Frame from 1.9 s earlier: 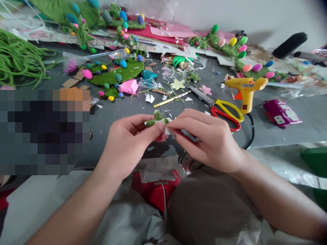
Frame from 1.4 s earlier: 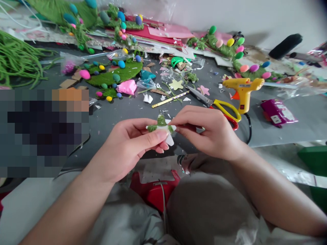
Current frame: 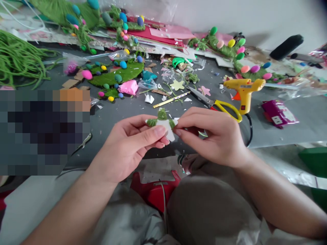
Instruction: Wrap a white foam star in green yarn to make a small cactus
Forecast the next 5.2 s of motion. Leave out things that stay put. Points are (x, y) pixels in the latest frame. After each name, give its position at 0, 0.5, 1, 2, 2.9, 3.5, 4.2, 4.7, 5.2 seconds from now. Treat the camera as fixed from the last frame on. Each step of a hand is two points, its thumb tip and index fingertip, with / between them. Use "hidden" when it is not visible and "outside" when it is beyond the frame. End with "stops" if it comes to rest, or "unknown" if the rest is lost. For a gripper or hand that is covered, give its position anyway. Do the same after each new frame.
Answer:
white foam star wrapped in green yarn: (162, 125) (167, 133) (157, 118) (160, 115) (165, 125) (164, 122) (163, 118) (161, 115) (168, 120)
left hand: (166, 128)/(165, 123) (172, 142)/(171, 137) (164, 122)/(159, 117) (168, 118)/(163, 115) (170, 133)/(168, 131) (172, 127)/(169, 125) (171, 124)/(167, 121) (170, 119)/(163, 116) (173, 127)/(169, 122)
right hand: (182, 131)/(174, 135) (181, 131)/(176, 136) (179, 131)/(168, 134) (180, 125)/(167, 129) (177, 129)/(174, 131) (180, 126)/(173, 130) (177, 127)/(170, 130) (179, 131)/(169, 133) (179, 114)/(177, 116)

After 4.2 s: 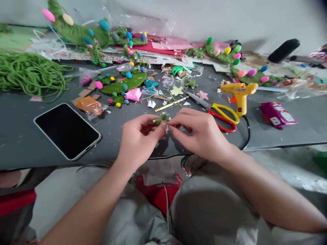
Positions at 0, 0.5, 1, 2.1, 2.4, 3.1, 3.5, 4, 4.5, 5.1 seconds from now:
white foam star wrapped in green yarn: (162, 120) (160, 118) (167, 121) (169, 128) (165, 124) (161, 121) (167, 129) (161, 120) (165, 126) (167, 129)
left hand: (170, 125)/(166, 123) (168, 121)/(163, 118) (171, 128)/(168, 124) (173, 133)/(172, 130) (171, 130)/(167, 127) (167, 124)/(164, 122) (171, 134)/(169, 133) (168, 123)/(163, 122) (171, 130)/(167, 128) (169, 135)/(168, 134)
right hand: (174, 128)/(169, 131) (176, 131)/(168, 133) (176, 116)/(175, 118) (182, 123)/(173, 127) (180, 127)/(176, 131) (176, 127)/(172, 129) (179, 129)/(175, 135) (177, 125)/(174, 129) (180, 131)/(175, 136) (179, 131)/(174, 134)

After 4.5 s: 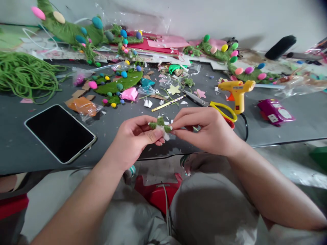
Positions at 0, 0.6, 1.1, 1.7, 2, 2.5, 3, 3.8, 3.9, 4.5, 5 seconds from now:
white foam star wrapped in green yarn: (160, 127) (164, 129) (155, 118) (167, 136) (167, 139) (161, 121) (158, 122) (158, 119) (156, 118) (168, 134) (152, 116)
left hand: (167, 131)/(163, 128) (166, 135)/(165, 134) (162, 120)/(156, 119) (172, 141)/(168, 137) (171, 144)/(168, 146) (167, 128)/(162, 126) (163, 125)/(160, 122) (163, 121)/(159, 120) (162, 121)/(157, 118) (174, 138)/(171, 138) (159, 118)/(154, 116)
right hand: (176, 131)/(171, 136) (176, 131)/(171, 134) (171, 124)/(169, 131) (176, 140)/(174, 144) (178, 138)/(173, 142) (173, 129)/(172, 132) (173, 128)/(168, 132) (170, 128)/(165, 130) (169, 127)/(166, 129) (178, 131)/(175, 134) (171, 130)/(163, 133)

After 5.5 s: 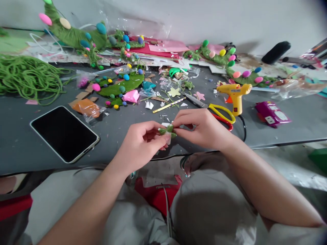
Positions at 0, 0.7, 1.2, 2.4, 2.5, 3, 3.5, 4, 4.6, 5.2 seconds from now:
white foam star wrapped in green yarn: (167, 132) (162, 125) (163, 125) (170, 135) (169, 132) (161, 124) (157, 120) (166, 131) (165, 125) (165, 126)
left hand: (172, 137)/(169, 136) (166, 129)/(164, 127) (166, 131)/(164, 130) (175, 139)/(172, 139) (172, 137)/(170, 135) (164, 130)/(162, 126) (164, 122)/(159, 121) (166, 132)/(167, 127) (165, 127)/(157, 124) (169, 127)/(168, 131)
right hand: (177, 129)/(174, 134) (174, 131)/(171, 134) (171, 130)/(170, 133) (177, 133)/(177, 135) (174, 130)/(175, 133) (167, 127)/(167, 128) (168, 126)/(167, 128) (174, 142)/(175, 136) (174, 131)/(172, 131) (171, 134)/(171, 135)

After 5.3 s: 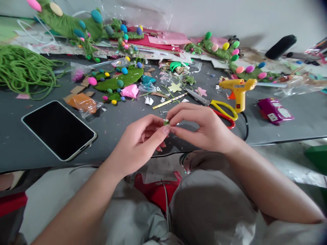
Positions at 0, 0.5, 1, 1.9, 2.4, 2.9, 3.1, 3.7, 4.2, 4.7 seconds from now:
white foam star wrapped in green yarn: (166, 124) (167, 129) (170, 127) (173, 128) (176, 129) (177, 131) (175, 130) (171, 124) stops
yellow hot glue gun: (239, 89) (239, 89) (239, 89) (239, 89) (239, 89) (238, 87) (263, 74) (239, 135) (234, 134) (230, 134)
left hand: (173, 128)/(170, 130) (169, 132)/(168, 131) (167, 126)/(169, 130) (172, 124)/(172, 130) (171, 125)/(172, 132) (175, 127)/(174, 137) (170, 126)/(173, 135) (161, 127)/(168, 126) (164, 128)/(168, 128) (164, 127)/(167, 128)
right hand: (174, 131)/(173, 133) (174, 130)/(176, 131) (186, 115)/(179, 113) (193, 125)/(186, 118) (188, 135)/(179, 122) (227, 96)/(234, 101) (244, 84)/(239, 86) (211, 148)/(212, 152) (208, 147)/(210, 152) (207, 147)/(207, 150)

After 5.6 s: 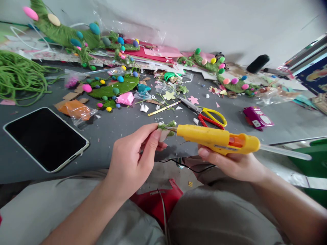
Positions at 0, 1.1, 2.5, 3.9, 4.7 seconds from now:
white foam star wrapped in green yarn: (165, 131) (168, 131) (171, 137) (172, 138) (173, 140)
yellow hot glue gun: (218, 140) (231, 100) (237, 101) stops
left hand: (159, 134)/(163, 133) (162, 135)/(163, 137) (166, 144)/(170, 141) (169, 142)/(172, 142) (169, 141)/(172, 143)
right hand: (198, 153)/(200, 158) (220, 102)/(225, 111) (176, 140)/(180, 138) (176, 138)/(180, 138) (178, 132)/(182, 138)

